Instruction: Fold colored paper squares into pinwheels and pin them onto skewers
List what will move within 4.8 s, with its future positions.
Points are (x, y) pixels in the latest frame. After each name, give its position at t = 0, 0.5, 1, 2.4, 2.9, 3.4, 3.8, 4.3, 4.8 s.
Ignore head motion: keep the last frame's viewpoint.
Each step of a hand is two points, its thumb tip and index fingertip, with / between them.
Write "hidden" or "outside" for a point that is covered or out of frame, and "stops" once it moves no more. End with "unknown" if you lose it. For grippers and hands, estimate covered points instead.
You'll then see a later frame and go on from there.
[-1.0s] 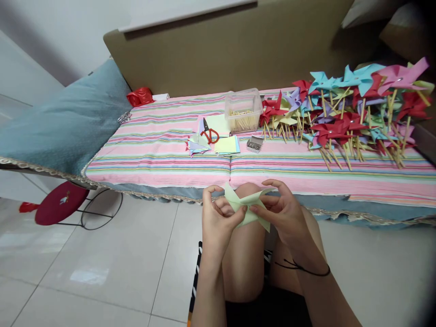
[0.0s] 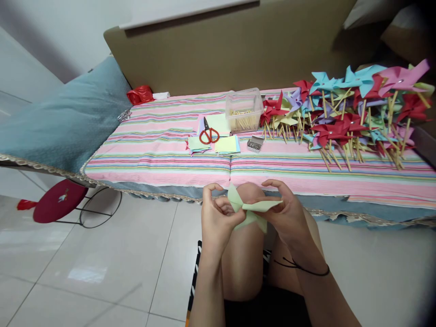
light green paper pinwheel: (246, 208) (245, 203) (242, 209) hidden hidden (207, 170) (241, 201) (256, 227) (253, 222)
wooden skewer: hidden hidden hidden hidden hidden (233, 114) (260, 191) (267, 218) (263, 214)
right hand: (250, 209)/(263, 186) (254, 203)/(265, 179) (249, 209)/(264, 181) (235, 109)/(237, 107) (229, 101)/(231, 98) (239, 116)/(236, 127) (268, 202)/(252, 198) (279, 229)/(261, 224) (273, 222)/(261, 215)

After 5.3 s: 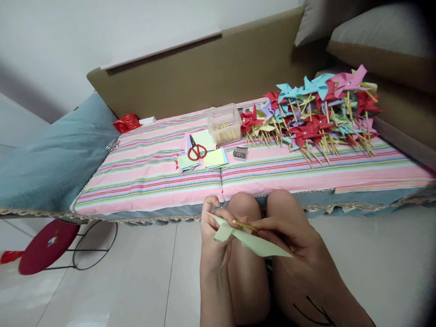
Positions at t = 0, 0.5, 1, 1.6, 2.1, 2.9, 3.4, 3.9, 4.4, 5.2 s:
light green paper pinwheel: (242, 237) (243, 242) (240, 242) (242, 243) (234, 260) (223, 206) (236, 199) (232, 195) (296, 119) (255, 98)
wooden skewer: (249, 227) (250, 229) (249, 230) (248, 234) (243, 248) (250, 229) (256, 226) (253, 227) (303, 151) (263, 118)
left hand: (235, 225)/(217, 207) (235, 231)/(216, 208) (239, 231)/(215, 209) (236, 226)/(215, 211) (222, 233)/(211, 211) (228, 203)/(203, 199) (233, 205)/(213, 197) (241, 206)/(213, 196) (228, 175)/(218, 175) unknown
right hand: (258, 233)/(247, 227) (259, 238)/(249, 226) (259, 240)/(250, 230) (258, 244)/(248, 230) (258, 255)/(243, 245) (261, 235)/(255, 229) (265, 241)/(263, 245) (260, 241)/(258, 247) (303, 170)/(299, 177) (260, 117)/(260, 118)

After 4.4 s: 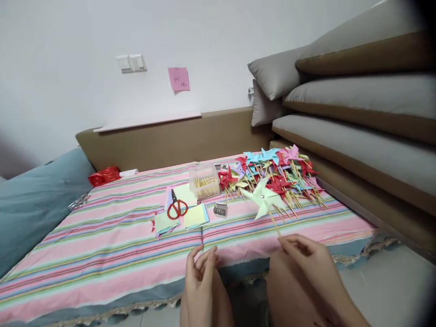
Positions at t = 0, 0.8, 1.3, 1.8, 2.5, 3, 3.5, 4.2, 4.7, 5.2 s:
light green paper pinwheel: (262, 198) (232, 164) stops
wooden skewer: (275, 223) (241, 179) (241, 177) hidden hidden hidden hidden hidden hidden hidden
pale yellow paper square: (194, 215) (194, 215) (194, 215) (194, 215) (199, 217) (196, 214) (169, 207) (168, 207) (172, 205) (204, 204)
right hand: (279, 242)/(278, 248) (239, 178)/(239, 178) (244, 183)/(246, 193) (216, 203)/(220, 209) (219, 204)/(221, 209) (201, 221)/(197, 215) (194, 237)/(194, 224) (191, 238)/(191, 221) (187, 236)/(188, 221) (212, 201)/(215, 205)

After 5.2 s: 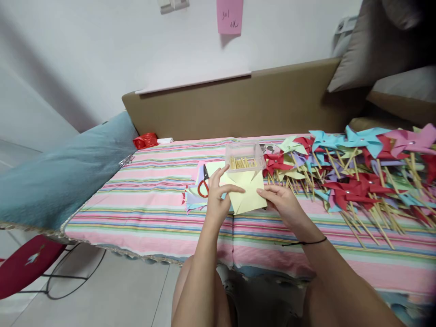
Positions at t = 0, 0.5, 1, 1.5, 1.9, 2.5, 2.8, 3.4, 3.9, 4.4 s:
pale yellow paper square: (245, 191) (265, 193) (261, 192) (261, 198) (261, 198) (263, 195) (266, 195) (267, 214) (270, 217) (270, 217)
left hand: (240, 188)/(244, 191) (261, 194)/(249, 183) (253, 192)/(248, 187) (254, 193)/(253, 192) (255, 193)/(253, 192) (257, 192)/(249, 188) (258, 192)/(251, 188) (255, 194)/(250, 192) (262, 212)/(252, 201) (263, 215)/(251, 202)
right hand: (257, 190)/(259, 195) (268, 195)/(271, 202) (271, 199)/(268, 196) (263, 197)/(264, 195) (259, 198)/(264, 198) (261, 192)/(270, 182) (262, 194)/(273, 179) (258, 210)/(262, 188) (262, 214)/(261, 191) (262, 215)/(261, 192)

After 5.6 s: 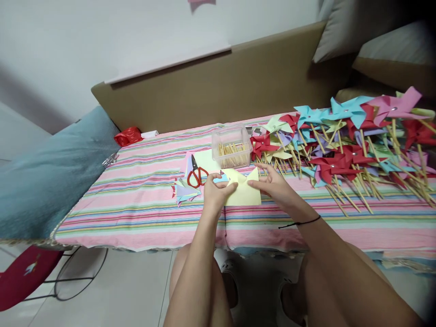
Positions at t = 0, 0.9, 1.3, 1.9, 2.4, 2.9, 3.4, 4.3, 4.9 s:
pale yellow paper square: (243, 186) (229, 173) (232, 172) (239, 171) (243, 170) (237, 172) (243, 187) (244, 187) (235, 185)
left hand: (239, 182)/(220, 177) (224, 174)/(212, 178) (227, 174)/(215, 178) (240, 173)/(220, 177) (241, 173)/(220, 174) (234, 173)/(217, 175) (242, 186)/(221, 179) (244, 186)/(225, 178) (234, 185)/(214, 176)
right hand: (247, 181)/(253, 165) (255, 173)/(251, 159) (237, 185)/(237, 182) (244, 176)/(248, 175) (245, 174)/(249, 176) (255, 168)/(253, 165) (254, 186)/(253, 187) (244, 185)/(255, 166) (249, 175)/(252, 168)

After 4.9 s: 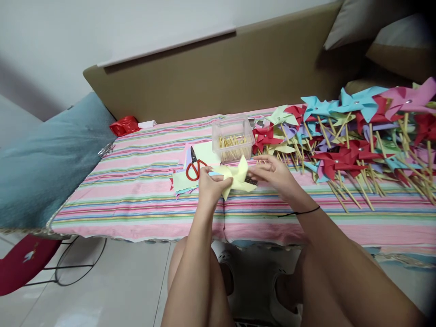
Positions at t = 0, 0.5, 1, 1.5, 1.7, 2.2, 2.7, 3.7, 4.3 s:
pale yellow paper square: (235, 178) (217, 171) (214, 172) (220, 171) (222, 170) (222, 170) (228, 169) (241, 168) (245, 170)
left hand: (234, 179)/(214, 169) (215, 171)/(195, 167) (212, 172)/(193, 168) (219, 171)/(201, 167) (221, 170)/(201, 165) (220, 170)/(201, 166) (226, 170)/(206, 165) (242, 171)/(219, 164) (244, 173)/(222, 165)
right hand: (250, 168)/(253, 162) (252, 180)/(248, 185) (251, 176)/(249, 181) (258, 166)/(255, 169) (253, 172)/(249, 176) (256, 172)/(250, 174) (253, 171)/(252, 170) (246, 172)/(246, 173) (248, 174)/(255, 153)

